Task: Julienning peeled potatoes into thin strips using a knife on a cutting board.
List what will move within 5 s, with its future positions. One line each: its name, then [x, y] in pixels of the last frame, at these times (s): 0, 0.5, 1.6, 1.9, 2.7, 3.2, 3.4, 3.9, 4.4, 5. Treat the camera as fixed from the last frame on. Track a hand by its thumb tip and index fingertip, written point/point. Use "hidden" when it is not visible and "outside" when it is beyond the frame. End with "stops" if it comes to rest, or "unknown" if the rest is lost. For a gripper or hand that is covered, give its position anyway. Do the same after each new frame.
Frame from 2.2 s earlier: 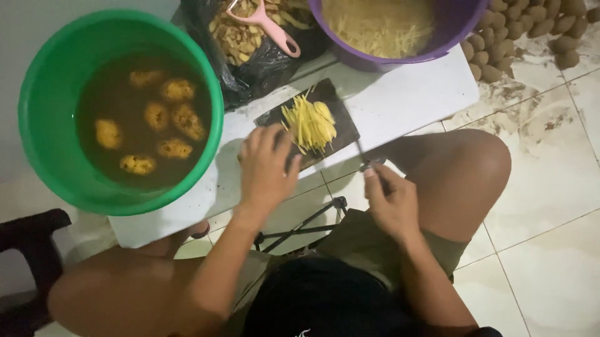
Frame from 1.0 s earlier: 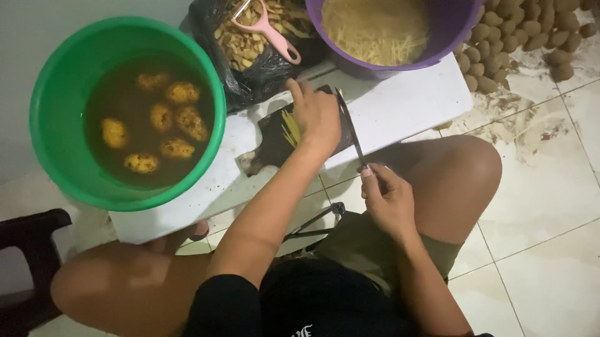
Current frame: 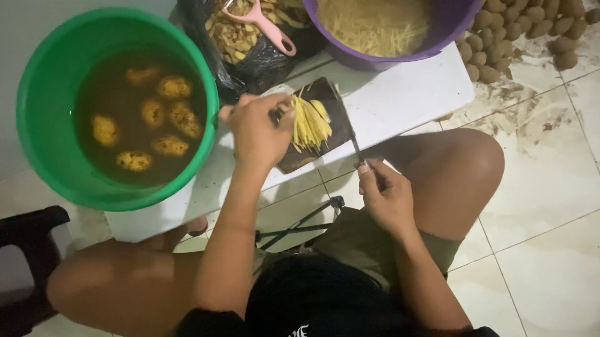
kitchen knife: [353, 139] [335, 152] [325, 154] [336, 149] [348, 150] [349, 151] [350, 151] [352, 153] [328, 162] [340, 157]
small potato slice: [321, 110] [321, 110] [321, 110] [321, 110] hidden hidden hidden [313, 88] [267, 137] [270, 147]
left hand: [292, 116]/[290, 102] [277, 141]/[279, 137] [306, 115]/[288, 90] [294, 93]/[283, 73] [316, 110]/[311, 106] [311, 106]/[311, 105] [311, 104]/[313, 100] [321, 90]/[314, 94] [265, 135]/[261, 126] [266, 149]/[262, 141]
right hand: [365, 166]/[358, 163] [350, 176]/[345, 172] [343, 185]/[345, 172] [353, 184]/[354, 173] [364, 177]/[362, 169] [361, 177]/[360, 169] [364, 178]/[362, 169] [370, 178]/[363, 168] [351, 189]/[343, 180] [363, 185]/[346, 186]

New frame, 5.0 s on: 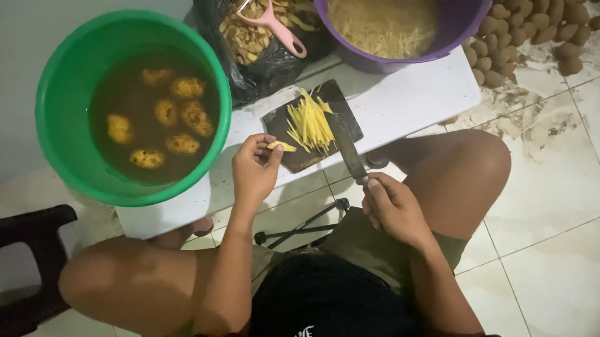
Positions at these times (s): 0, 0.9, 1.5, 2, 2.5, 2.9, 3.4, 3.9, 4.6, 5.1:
kitchen knife: [351, 156] [322, 167] [313, 174] [321, 168] [335, 163] [342, 158] [313, 168] stops
small potato slice: [281, 146] [281, 143] [284, 144] [287, 145] [290, 145] [294, 146] [288, 140] [287, 138] [290, 140] [283, 131]
left hand: [278, 148]/[274, 140] [273, 143]/[273, 139] [279, 148]/[279, 140] [282, 138]/[283, 133] [328, 136]/[311, 122] [290, 123]/[290, 115] [287, 152]/[288, 147] stops
right hand: [373, 184]/[356, 185] [339, 190]/[337, 182] [333, 199]/[330, 192] [335, 195]/[337, 183] [346, 192]/[350, 177] [356, 186]/[354, 175] [322, 191]/[323, 180] [315, 191]/[318, 179] [314, 191]/[317, 177] [320, 198]/[322, 186]

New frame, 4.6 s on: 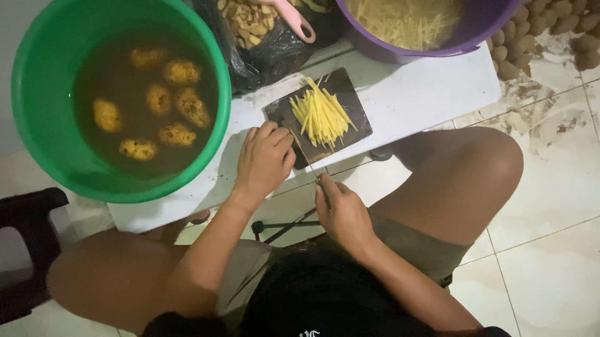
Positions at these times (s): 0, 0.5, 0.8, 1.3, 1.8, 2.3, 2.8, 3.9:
kitchen knife: [310, 167] [315, 169] [320, 168] [311, 170] [312, 169] [318, 170] [319, 170] [331, 174]
small potato slice: [293, 137] [286, 127] [289, 132] [290, 133] [291, 137] hidden hidden [302, 142]
left hand: [290, 145]/[291, 141] [289, 144]/[292, 141] [290, 144]/[292, 141] [289, 144]/[291, 141] [290, 148]/[293, 142] [303, 153]/[304, 151] [305, 154]/[305, 152] [302, 150]/[303, 150]
right hand: [317, 192]/[321, 177] [323, 200]/[325, 186] [330, 197]/[330, 185] [320, 198]/[323, 186] [320, 195]/[323, 184] [326, 199]/[330, 187] [328, 199]/[328, 189] [341, 201]/[341, 199]

